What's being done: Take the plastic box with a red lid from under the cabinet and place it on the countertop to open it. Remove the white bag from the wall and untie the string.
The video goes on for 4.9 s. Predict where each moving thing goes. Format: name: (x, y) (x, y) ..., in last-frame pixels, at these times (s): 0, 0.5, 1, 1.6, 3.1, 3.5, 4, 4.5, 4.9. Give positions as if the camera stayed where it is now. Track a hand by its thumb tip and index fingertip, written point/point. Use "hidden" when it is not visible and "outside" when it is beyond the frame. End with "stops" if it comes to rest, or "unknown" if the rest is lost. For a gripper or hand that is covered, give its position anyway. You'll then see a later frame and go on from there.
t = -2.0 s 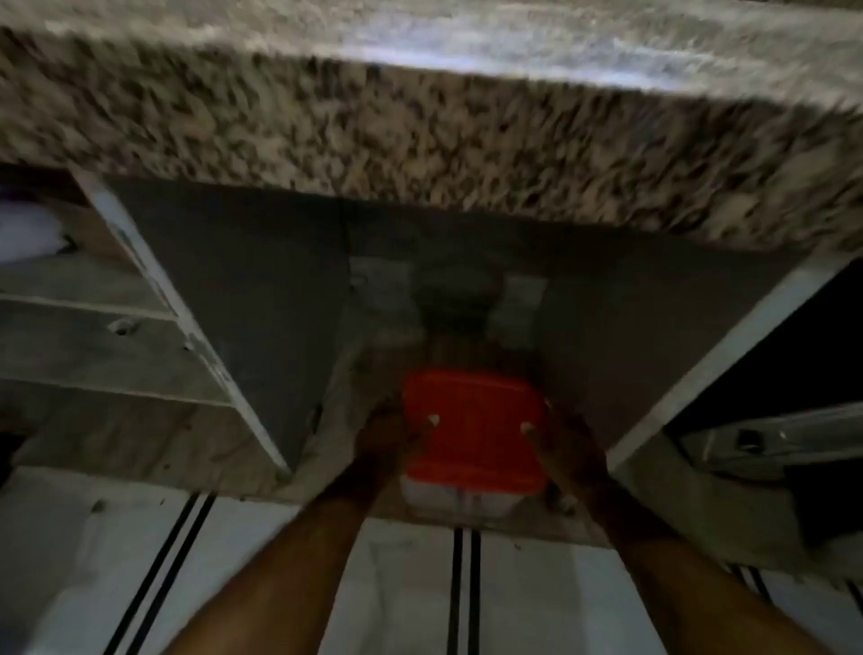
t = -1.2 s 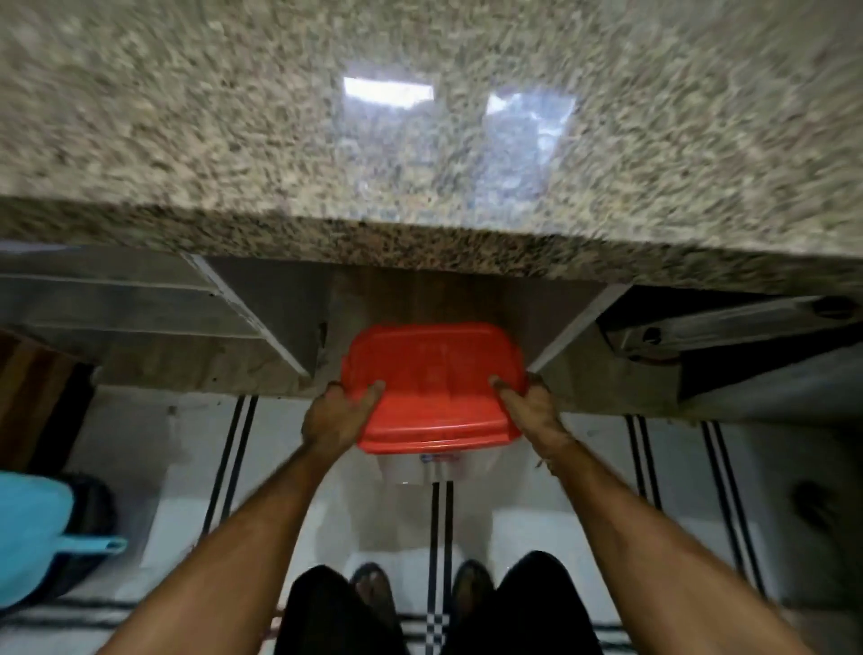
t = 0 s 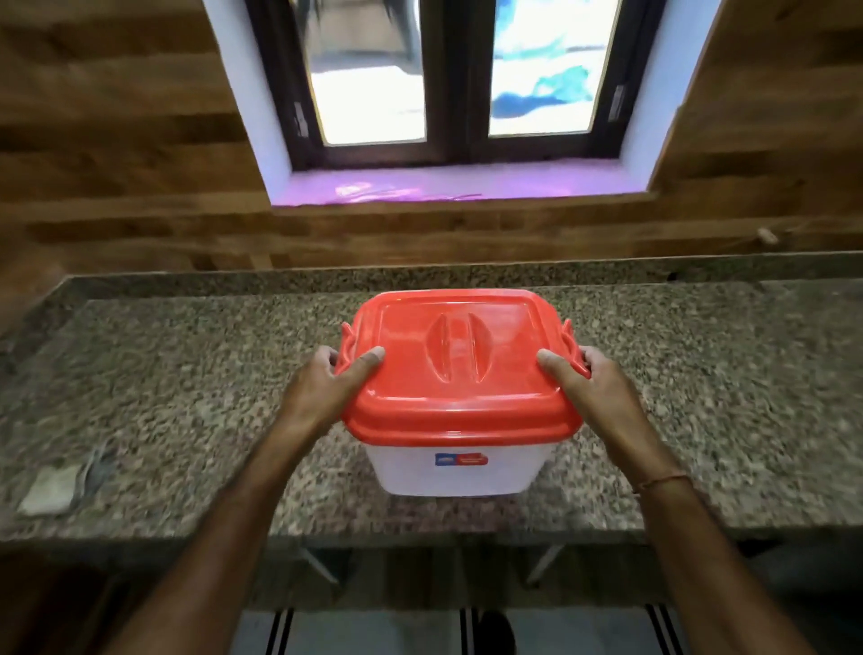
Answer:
red plastic lid: (460, 361) (479, 331) (473, 346) (471, 339) (606, 389) (588, 403) (591, 391) stops
clear plastic box: (458, 459) (487, 376) (472, 393) (473, 342) stops
left hand: (381, 344)/(355, 364) (408, 282)/(414, 327) (378, 325)/(399, 340) (393, 284)/(378, 291) (610, 311)/(565, 278) (610, 314)/(562, 280) (595, 296)/(549, 265) (320, 284)/(263, 255) outside
right hand: (540, 348)/(549, 350) (562, 281)/(560, 319) (574, 302)/(555, 330) (553, 285)/(540, 302) (668, 365)/(680, 360) (660, 393)/(679, 375) (636, 327)/(649, 309) (369, 249)/(368, 224) outside

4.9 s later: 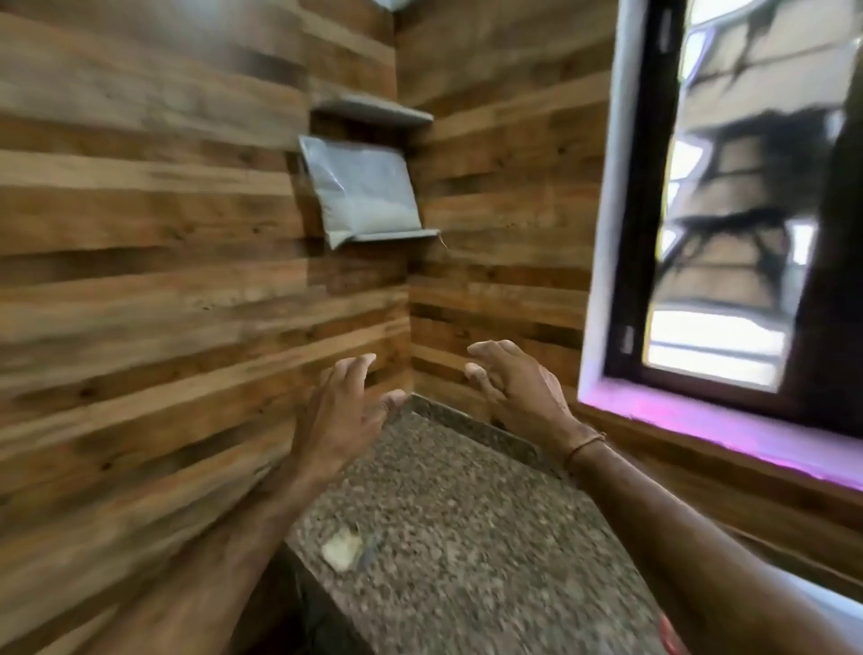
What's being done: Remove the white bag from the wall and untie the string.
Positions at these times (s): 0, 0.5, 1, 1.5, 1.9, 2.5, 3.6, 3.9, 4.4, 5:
white zip bag: (361, 192) (361, 192) (361, 192) (364, 211) (371, 206) (441, 274) (498, 605) (494, 601) (501, 594) (498, 591)
left hand: (401, 390)/(372, 355) (328, 233)/(306, 212) (339, 162)/(322, 141) (347, 154)/(329, 153) (354, 153)/(339, 155) (411, 205)/(393, 212) (446, 540)/(422, 539) (413, 528)/(404, 533) (418, 508)/(423, 508) (409, 495)/(415, 497)
right hand: (469, 366)/(467, 351) (415, 211)/(417, 209) (382, 171)/(389, 168) (373, 162)/(364, 143) (383, 153)/(392, 158) (456, 207)/(479, 220) (544, 543)/(551, 547) (521, 546)/(525, 541) (406, 530)/(410, 531) (409, 525)/(407, 532)

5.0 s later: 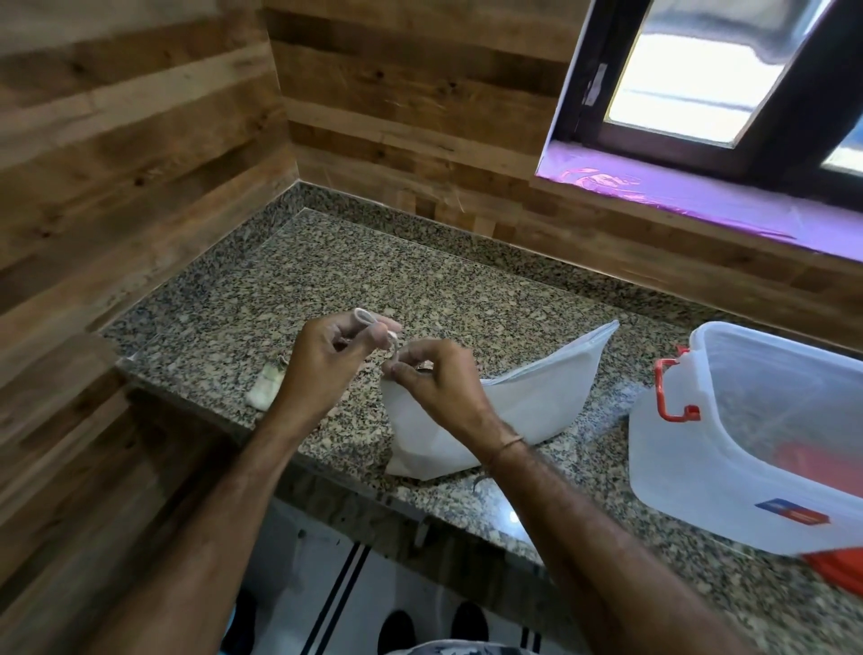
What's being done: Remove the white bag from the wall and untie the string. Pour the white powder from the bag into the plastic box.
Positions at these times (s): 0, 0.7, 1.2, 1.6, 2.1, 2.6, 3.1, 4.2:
white zip bag: (499, 404) (487, 411) (491, 406) (515, 403) (497, 403) (486, 393) (477, 393) (474, 410)
left hand: (384, 331)/(393, 332) (414, 377)/(402, 352) (471, 370)/(457, 367) (541, 362)/(503, 368) (461, 384)/(441, 389) (407, 367)/(404, 370) (396, 379)/(383, 396) (386, 396)/(384, 374)
right hand: (386, 365)/(389, 375) (482, 354)/(491, 356) (547, 329)/(558, 335) (620, 307)/(619, 316) (605, 308)/(595, 316) (601, 324)/(601, 336) (579, 359)/(575, 366) (572, 380)/(558, 382)

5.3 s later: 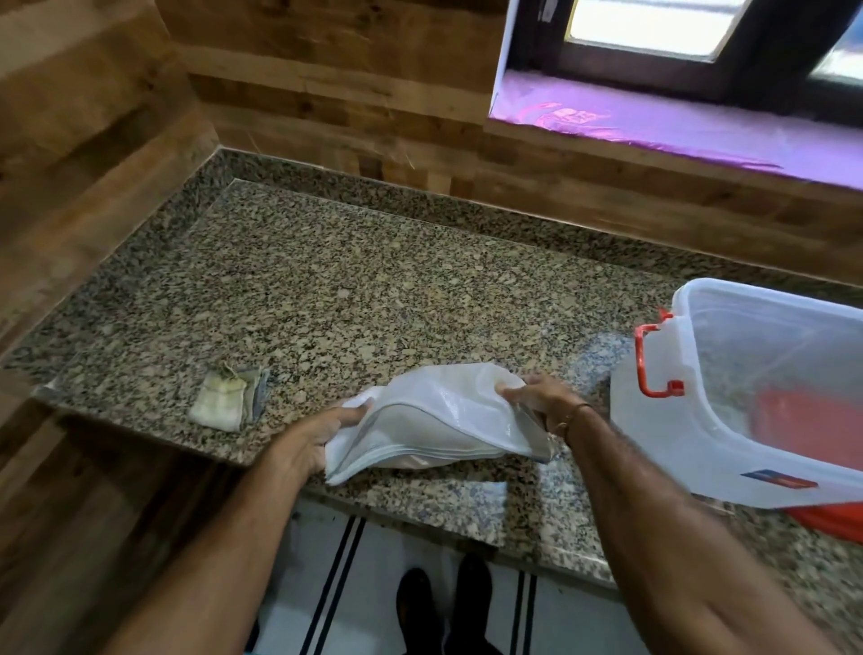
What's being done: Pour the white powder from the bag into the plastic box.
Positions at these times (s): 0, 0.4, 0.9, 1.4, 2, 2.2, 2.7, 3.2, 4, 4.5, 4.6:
white zip bag: (438, 416) (435, 407) (644, 221) outside (831, 353) (811, 351) (804, 349) (838, 348) outside outside outside
left hand: (373, 418)/(376, 401) (371, 408)/(372, 395) (540, 217)/(536, 192) (809, 322)/(764, 292) (758, 298)/(712, 259) (746, 315)/(658, 252) (717, 319)/(702, 285) (725, 327)/(731, 293) (784, 287)/(811, 266) outside outside
right hand: (495, 392)/(502, 401) (500, 386)/(504, 385) (768, 208)/(766, 190) outside outside outside outside outside outside outside outside

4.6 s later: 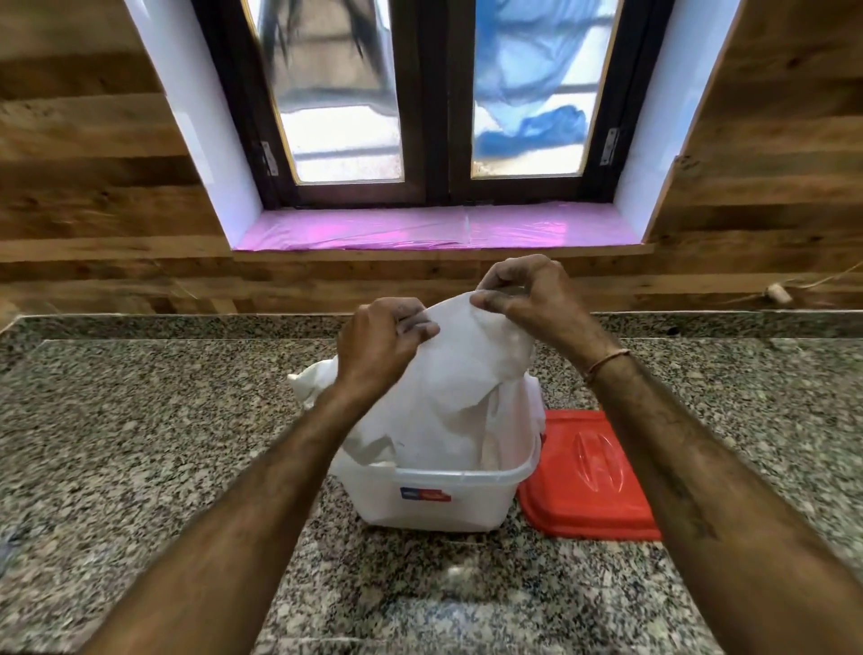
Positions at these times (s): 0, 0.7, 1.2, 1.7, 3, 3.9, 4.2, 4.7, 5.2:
white zip bag: (431, 382) (424, 363) (423, 370) (421, 358) (420, 375) (425, 377) (429, 383) (419, 375) (404, 379)
left hand: (435, 322)/(423, 328) (382, 297)/(387, 310) (445, 267)/(440, 271) (403, 249)/(404, 255) (431, 275)/(429, 283) (380, 344)/(373, 345) (405, 329)/(394, 326) (347, 332)/(346, 315) (350, 325)/(347, 309)
right hand: (471, 297)/(478, 299) (503, 337)/(514, 346) (490, 343)/(506, 355) (500, 341)/(524, 362) (483, 313)/(488, 330) (487, 313)/(495, 309) (445, 316)/(449, 274) (422, 309)/(431, 310) (386, 297)/(390, 293)

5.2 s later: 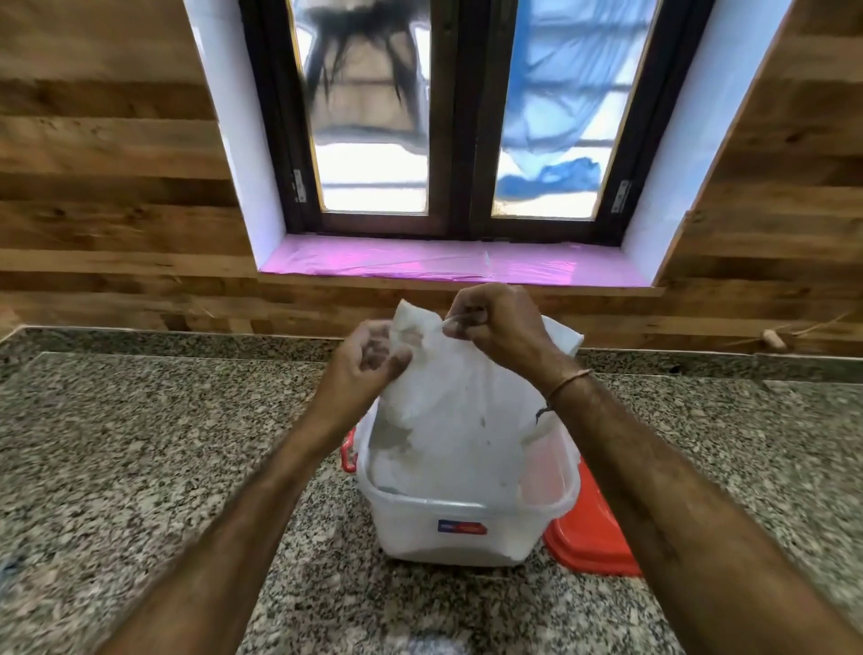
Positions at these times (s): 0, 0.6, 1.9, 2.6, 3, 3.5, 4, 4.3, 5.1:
white zip bag: (461, 408) (466, 400) (482, 382) (470, 387) (466, 382) (461, 385) (466, 371) (422, 340) (201, 501)
left hand: (419, 354)/(407, 338) (415, 416)/(397, 383) (391, 328)/(393, 325) (375, 341)/(376, 336) (370, 331)/(370, 329) (382, 394)/(375, 379) (389, 397)/(377, 364) (342, 362)/(330, 326) (93, 581)/(112, 530)
right hand: (443, 328)/(447, 324) (472, 323)/(488, 329) (583, 359)/(578, 346) (541, 391)/(535, 383) (544, 414)/(536, 390) (538, 403)/(539, 395) (542, 366)/(536, 350) (509, 332)/(500, 326) (307, 491)/(313, 486)

